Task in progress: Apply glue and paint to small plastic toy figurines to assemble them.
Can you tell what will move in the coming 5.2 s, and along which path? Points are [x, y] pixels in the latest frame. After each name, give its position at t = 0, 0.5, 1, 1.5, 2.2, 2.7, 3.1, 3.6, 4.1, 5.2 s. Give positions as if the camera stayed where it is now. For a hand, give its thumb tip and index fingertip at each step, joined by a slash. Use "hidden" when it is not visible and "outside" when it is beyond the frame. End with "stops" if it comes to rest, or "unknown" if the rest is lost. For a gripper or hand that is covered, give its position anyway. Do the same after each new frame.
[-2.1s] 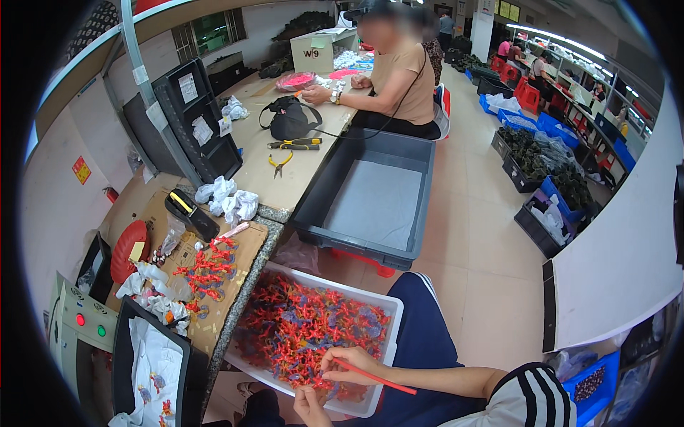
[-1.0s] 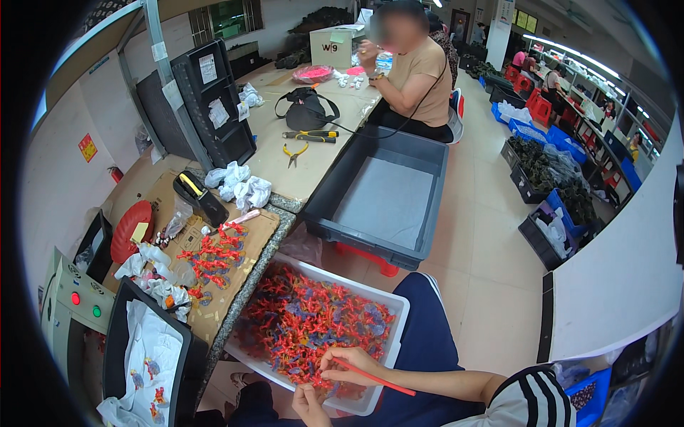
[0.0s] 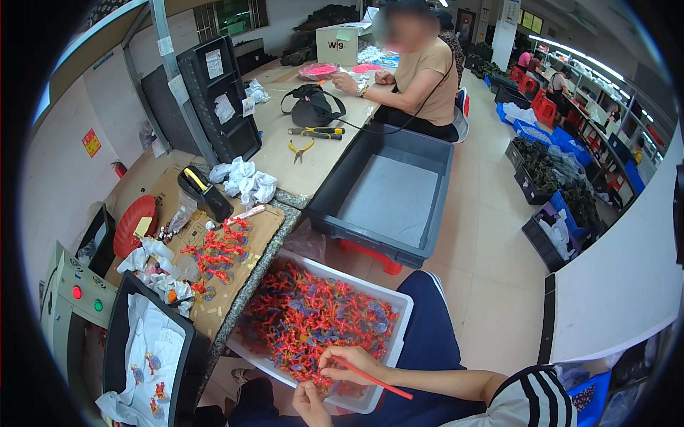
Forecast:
red toy figurine: [318, 380] [320, 378] [318, 375] [320, 378] [320, 379] [317, 383] [317, 381] [319, 380] [321, 383] [328, 368]
left hand: [311, 382]/[319, 383] [314, 380]/[319, 382] [315, 379]/[319, 381] [320, 382]/[324, 383] [320, 382]/[322, 382] [316, 384]/[319, 383] [317, 383]/[319, 383] [317, 383]/[319, 383] [319, 385]/[320, 385] [325, 373]/[325, 371]
right hand: [326, 373]/[325, 366] [325, 371]/[323, 363] [321, 376]/[321, 366] [324, 376]/[323, 367] [324, 376]/[322, 367] [321, 378]/[319, 369] [322, 376]/[319, 369] [323, 376]/[320, 369] [325, 377]/[322, 370] [332, 363]/[331, 351]

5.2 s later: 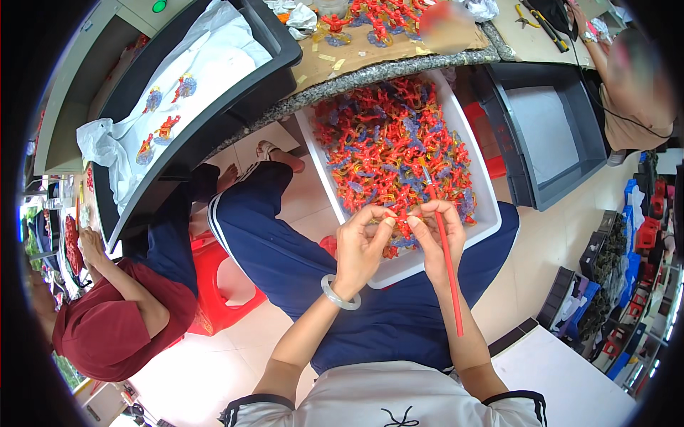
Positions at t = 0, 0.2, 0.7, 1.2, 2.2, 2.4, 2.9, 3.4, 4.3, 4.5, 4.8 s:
red paintbrush: [446, 252] [445, 250] [443, 246] [447, 261] [436, 248] [435, 249] [433, 248] [429, 249] [440, 227] [438, 207] [428, 201]
red toy figurine: [401, 220] [401, 219] [401, 220] [396, 225] [394, 225] [393, 226] [391, 227] [389, 226] [338, 229] [341, 222] [351, 217]
left hand: [390, 221]/[390, 219] [390, 220]/[390, 218] [388, 222]/[388, 217] [386, 223]/[387, 225] [384, 224]/[388, 221] [382, 224]/[386, 221] [380, 225]/[385, 222] [377, 220]/[380, 223] [326, 219]/[325, 212] [335, 221]/[328, 210] [348, 225]/[348, 204]
right hand: [413, 220]/[424, 207] [414, 220]/[426, 207] [414, 222]/[426, 209] [408, 224]/[416, 215] [407, 229]/[420, 217] [406, 230]/[419, 217] [402, 234]/[419, 219] [403, 234]/[415, 218] [435, 200]/[434, 190] [438, 183]/[438, 171] [429, 183]/[429, 170]

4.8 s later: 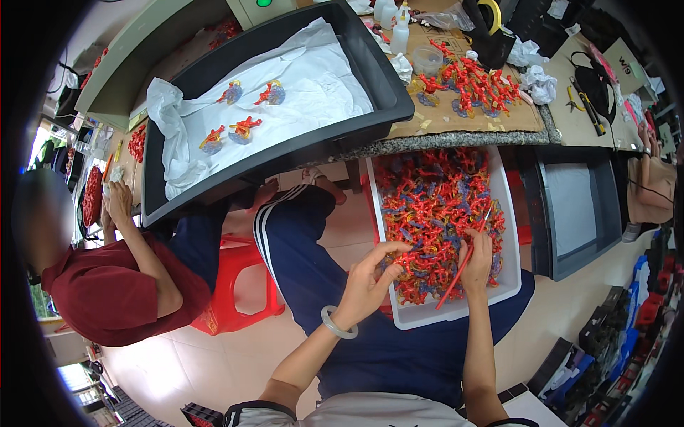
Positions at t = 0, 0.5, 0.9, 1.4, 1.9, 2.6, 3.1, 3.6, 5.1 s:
red paintbrush: [466, 259] [469, 267] [450, 246] stops
red toy figurine: [405, 262] [411, 261] [374, 259] [292, 267] [292, 263] [295, 263] stops
orange utility knife: hidden hidden hidden [383, 58] [409, 32] [442, 1] [420, 9] [418, 11] [430, 19]
left hand: [401, 268]/[405, 249] [409, 267]/[411, 245] [370, 265]/[370, 247] [291, 269]/[288, 258] [290, 264]/[287, 254] stops
right hand: [468, 243]/[471, 232] [472, 250]/[475, 239] [492, 234]/[490, 216] [433, 46]/[424, 40] [369, 68]/[369, 66] [421, 14]/[418, 9] [404, 25]/[403, 2] [396, 26]/[411, 14] [426, 3]/[428, 36]

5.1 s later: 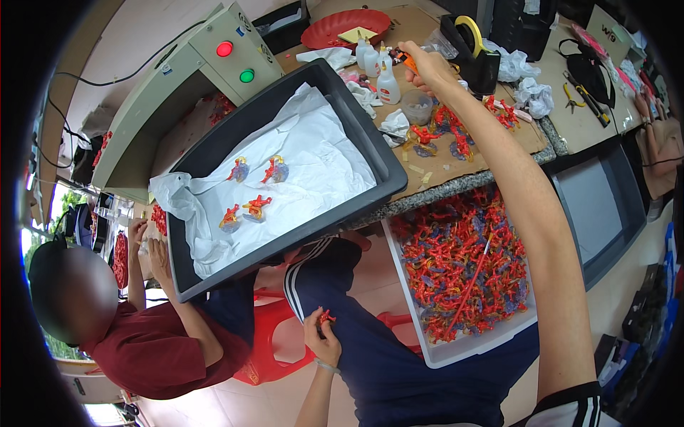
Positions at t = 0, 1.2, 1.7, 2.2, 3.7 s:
orange utility knife: [408, 62] [402, 63] [403, 64] [401, 63] [422, 53]
right hand: [401, 44]/[412, 78] [400, 50]/[412, 68] [402, 52]/[408, 70] [401, 52]/[407, 72] [420, 55]/[428, 60]

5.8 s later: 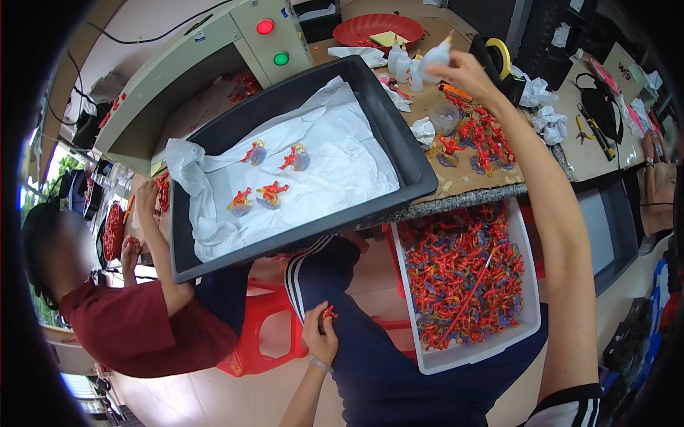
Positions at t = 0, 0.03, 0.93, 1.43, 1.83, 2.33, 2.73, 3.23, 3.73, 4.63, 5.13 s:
red toy figurine: [329, 314] [330, 313] [441, 344] [442, 350] [440, 351] [433, 349] [405, 345] [388, 344] stops
white glue bottle: [435, 61] [443, 57] [485, 355] [472, 360] [469, 359] [465, 358] [456, 354] hidden hidden [445, 354] [442, 352]
left hand: [326, 315]/[324, 306] [327, 316]/[324, 306] [440, 347]/[445, 331] [438, 355]/[445, 337] [435, 355]/[443, 338] [428, 353]/[431, 336] [406, 349]/[410, 329] [390, 349]/[392, 330] [394, 349]/[398, 329] [393, 348]/[396, 331] [389, 347]/[390, 326]
right hand: [431, 76]/[429, 68] [436, 65]/[434, 60] [477, 365]/[489, 344] [460, 369]/[475, 347] unknown

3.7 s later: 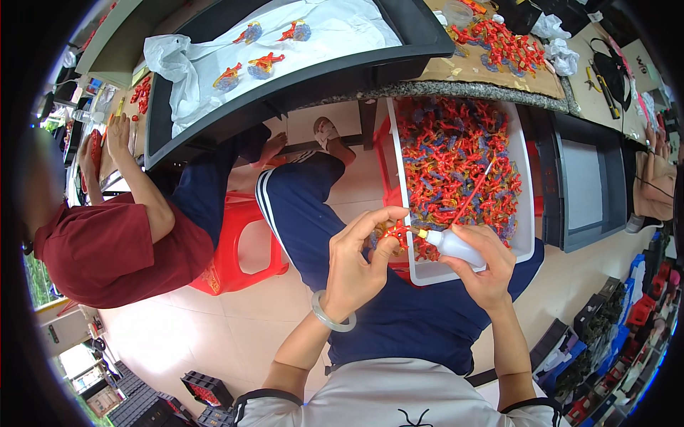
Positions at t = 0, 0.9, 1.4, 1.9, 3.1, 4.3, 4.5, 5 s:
red toy figurine: [394, 232] [395, 233] [390, 231] [386, 225] [364, 190] [402, 196] [430, 204] [455, 213]
white glue bottle: hidden [454, 248] [450, 246] [481, 228] outside hidden hidden hidden
left hand: [394, 240]/[400, 213] [392, 239]/[398, 216] [389, 236]/[392, 208] [382, 229]/[388, 203] [351, 197]/[353, 174] [415, 196]/[414, 178] [432, 198]/[431, 174] [460, 213]/[450, 189]

